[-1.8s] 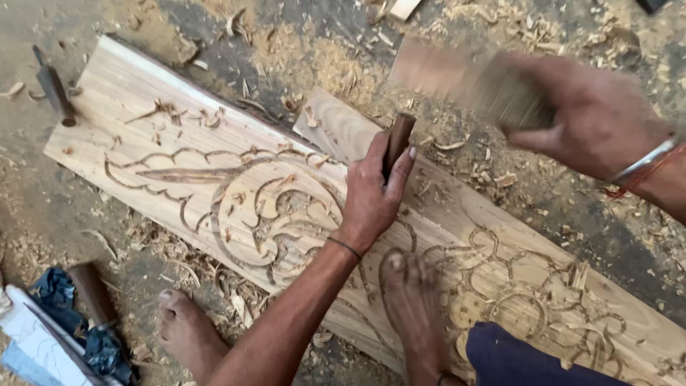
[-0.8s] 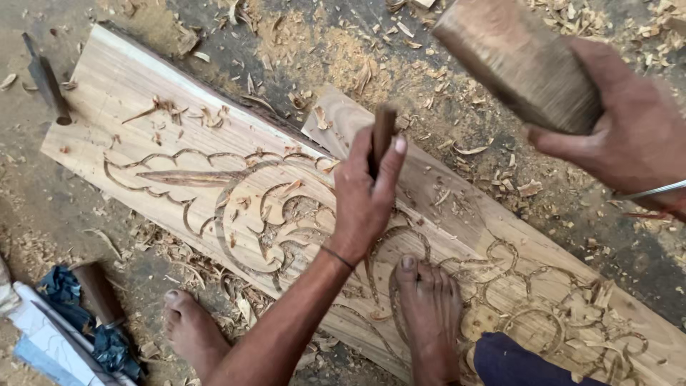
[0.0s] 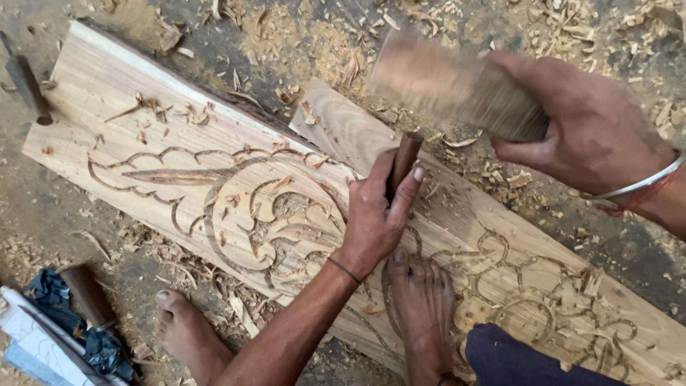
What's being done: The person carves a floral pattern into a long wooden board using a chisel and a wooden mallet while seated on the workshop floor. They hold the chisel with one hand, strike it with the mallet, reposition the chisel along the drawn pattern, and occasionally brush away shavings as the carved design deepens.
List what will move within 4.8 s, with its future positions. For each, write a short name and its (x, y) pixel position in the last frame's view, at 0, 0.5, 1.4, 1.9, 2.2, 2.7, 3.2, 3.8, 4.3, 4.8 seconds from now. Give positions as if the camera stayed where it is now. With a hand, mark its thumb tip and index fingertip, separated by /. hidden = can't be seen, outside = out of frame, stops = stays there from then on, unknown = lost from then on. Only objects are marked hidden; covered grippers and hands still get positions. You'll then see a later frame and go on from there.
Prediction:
chisel with round dark wooden handle: (399, 174) (388, 183) (286, 147) (181, 168) (237, 104) (411, 166) (436, 223) (430, 214) (425, 197) (416, 192)
wooden block mallet: (493, 99) (473, 125) (487, 168) (490, 168) (497, 171) (506, 187) (570, 223) (568, 244) (561, 233) (545, 225)
left hand: (418, 170)/(408, 153) (405, 176)/(395, 157) (288, 122)/(295, 107) (162, 159)/(178, 144) (235, 81)/(249, 66) (464, 160)/(487, 131) (502, 255)/(489, 227) (471, 226)/(476, 218) (485, 219)/(474, 197) (479, 211)/(464, 189)
right hand: (489, 152)/(480, 64) (484, 167)/(457, 83) (466, 186)/(497, 119) (480, 201)/(513, 138) (478, 203)/(509, 146) (488, 221)/(515, 169) (547, 243)/(571, 218) (554, 274)/(542, 243) (550, 257)/(531, 226) (543, 248)/(522, 223)

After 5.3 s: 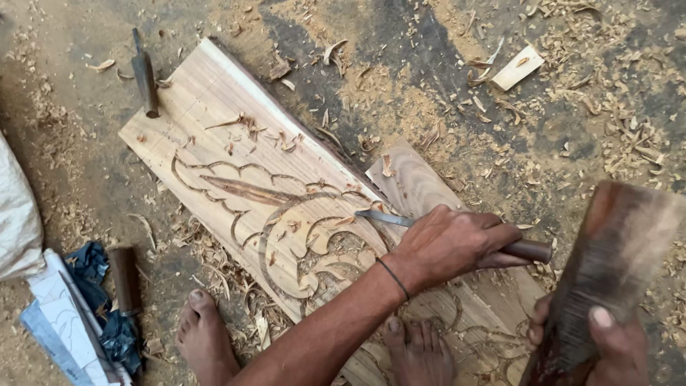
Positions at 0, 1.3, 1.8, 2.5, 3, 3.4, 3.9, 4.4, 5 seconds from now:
chisel with round dark wooden handle: (456, 236) (447, 206) (442, 198) (430, 173) (425, 166) (411, 166) (345, 105) (402, 101) (468, 192)
wooden block mallet: (595, 295) (592, 254) (585, 236) (567, 215) (581, 208) (574, 214) (526, 234) (488, 271) (524, 298)
left hand: (520, 265)/(512, 241) (510, 221)/(509, 199) (503, 211)/(501, 183) (494, 171)/(491, 161) (487, 161)/(482, 137) (469, 158)/(464, 136) (371, 60)/(375, 43) (445, 73)/(466, 60) (523, 190)/(519, 196)
right hand: (582, 309)/(568, 276) (597, 246)/(568, 237) (579, 237)/(554, 233) (581, 210)/(560, 215) (583, 198)/(570, 209) (574, 199)/(558, 203) (506, 235)/(520, 212) (465, 295)/(510, 256) (505, 310)/(553, 292)

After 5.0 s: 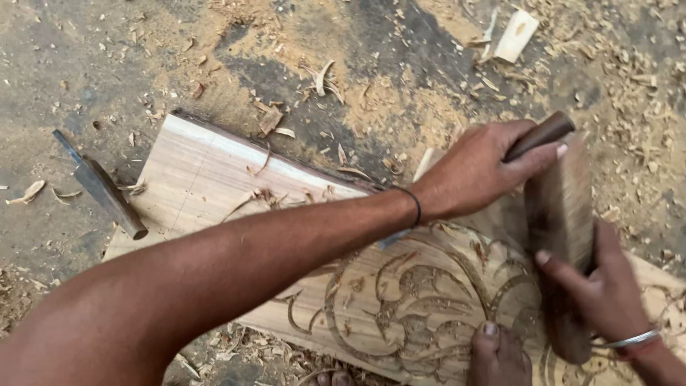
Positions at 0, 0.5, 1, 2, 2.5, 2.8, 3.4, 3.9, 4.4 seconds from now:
chisel with round dark wooden handle: (495, 172) (485, 169) (471, 171) (451, 164) (459, 148) (467, 160) (464, 154) (457, 162) (450, 166)
wooden block mallet: (561, 241) (609, 120) (597, 105) (556, 87) (574, 69) (571, 78) (606, 154) (568, 50) (557, 52)
left hand: (561, 155)/(545, 157) (547, 155)/(527, 165) (530, 153)/(514, 158) (503, 137)/(495, 133) (515, 120)/(502, 124) (517, 141)/(503, 140) (527, 128)/(513, 127) (513, 137)/(507, 128) (500, 137)/(494, 133)
right hand: (550, 260)/(582, 225) (588, 170)/(597, 145) (564, 159)/(569, 130) (556, 152)/(555, 127) (560, 132)/(559, 108) (559, 140)/(559, 131) (565, 135)/(564, 109) (556, 128)/(549, 101) (545, 125)/(534, 89)

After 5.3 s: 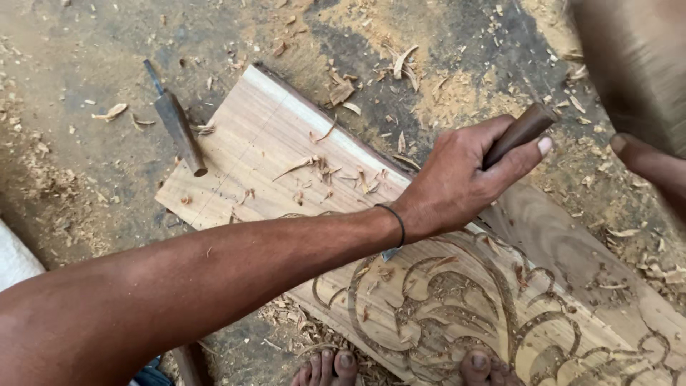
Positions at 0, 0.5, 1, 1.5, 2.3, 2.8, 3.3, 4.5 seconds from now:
chisel with round dark wooden handle: (477, 174) (456, 172) (409, 149) (463, 146) (474, 156) (458, 166) (431, 164) (491, 144)
wooden block mallet: (641, 75) (619, 89) (631, 89) (655, 93) (621, 65) (601, 77) (578, 70) (654, 27)
left hand: (537, 152)/(521, 159) (512, 142)/(491, 163) (463, 106)/(451, 138) (520, 108)/(528, 98) (545, 126)/(517, 153) (522, 131)/(495, 160) (483, 124)/(469, 151) (565, 111)/(545, 130)
right hand: (595, 160)/(602, 107) (596, 160)/(607, 106) (591, 156)/(612, 124) (624, 168)/(617, 153) (609, 125)/(619, 63) (599, 128)/(609, 62) (576, 122)/(588, 47) (621, 98)/(635, 53)

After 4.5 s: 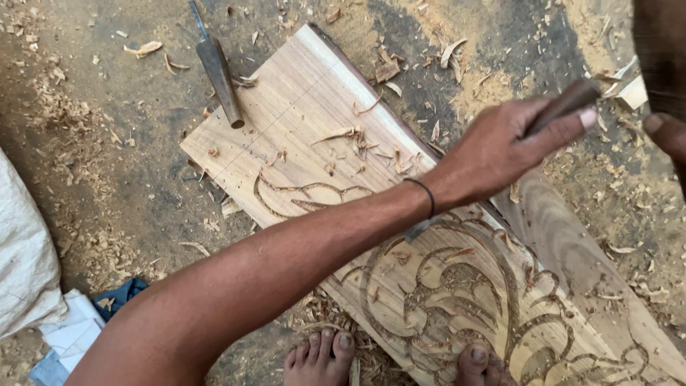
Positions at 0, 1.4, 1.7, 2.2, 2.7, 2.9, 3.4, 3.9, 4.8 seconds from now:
chisel with round dark wooden handle: (510, 150) (508, 152) (497, 151) (492, 156) (495, 146) (513, 162) (484, 153) (478, 156) (447, 164)
wooden block mallet: (662, 70) (654, 69) (626, 80) (616, 87) (642, 73) (646, 70) (648, 62) (634, 68) (619, 70)
left hand: (592, 124)/(561, 145) (575, 130)/(559, 146) (560, 126)/(541, 144) (553, 131)/(536, 148) (566, 114)/(550, 132) (583, 140)/(559, 155) (548, 121)/(526, 142) (537, 122)/(516, 147) (509, 120)/(496, 144)
right hand: (624, 129)/(640, 92) (616, 126)/(610, 104) (622, 138)/(616, 106) (614, 146)/(622, 99) (609, 147)/(621, 98) (611, 142)/(624, 90) (597, 139)/(614, 79) (594, 137)/(606, 83) (592, 140)/(607, 83)

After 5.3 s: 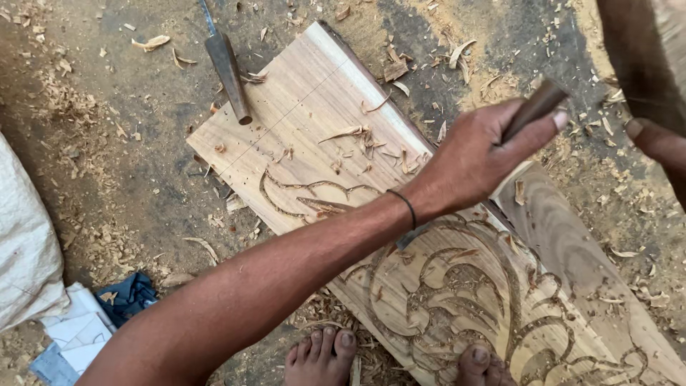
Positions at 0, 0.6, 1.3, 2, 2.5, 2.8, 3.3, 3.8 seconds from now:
chisel with round dark wooden handle: (489, 155) (470, 159) (450, 160) (447, 150) (461, 156) (450, 163) (430, 167) (428, 171)
wooden block mallet: (648, 70) (606, 82) (586, 86) (617, 76) (603, 67) (584, 82) (574, 82) (588, 76)
left hand: (558, 123)/(538, 146) (536, 123)/(508, 152) (500, 124)/(492, 141) (498, 104)/(492, 128) (518, 121)/(500, 147) (505, 122)/(493, 145) (478, 125)/(466, 151) (472, 130)/(461, 158)
right hand: (616, 127)/(630, 88) (599, 137)/(609, 73) (585, 130)/(601, 75) (592, 136)/(614, 81) (578, 132)/(587, 69) (587, 128)/(595, 69) (571, 130)/(592, 50) (559, 135)/(575, 65)

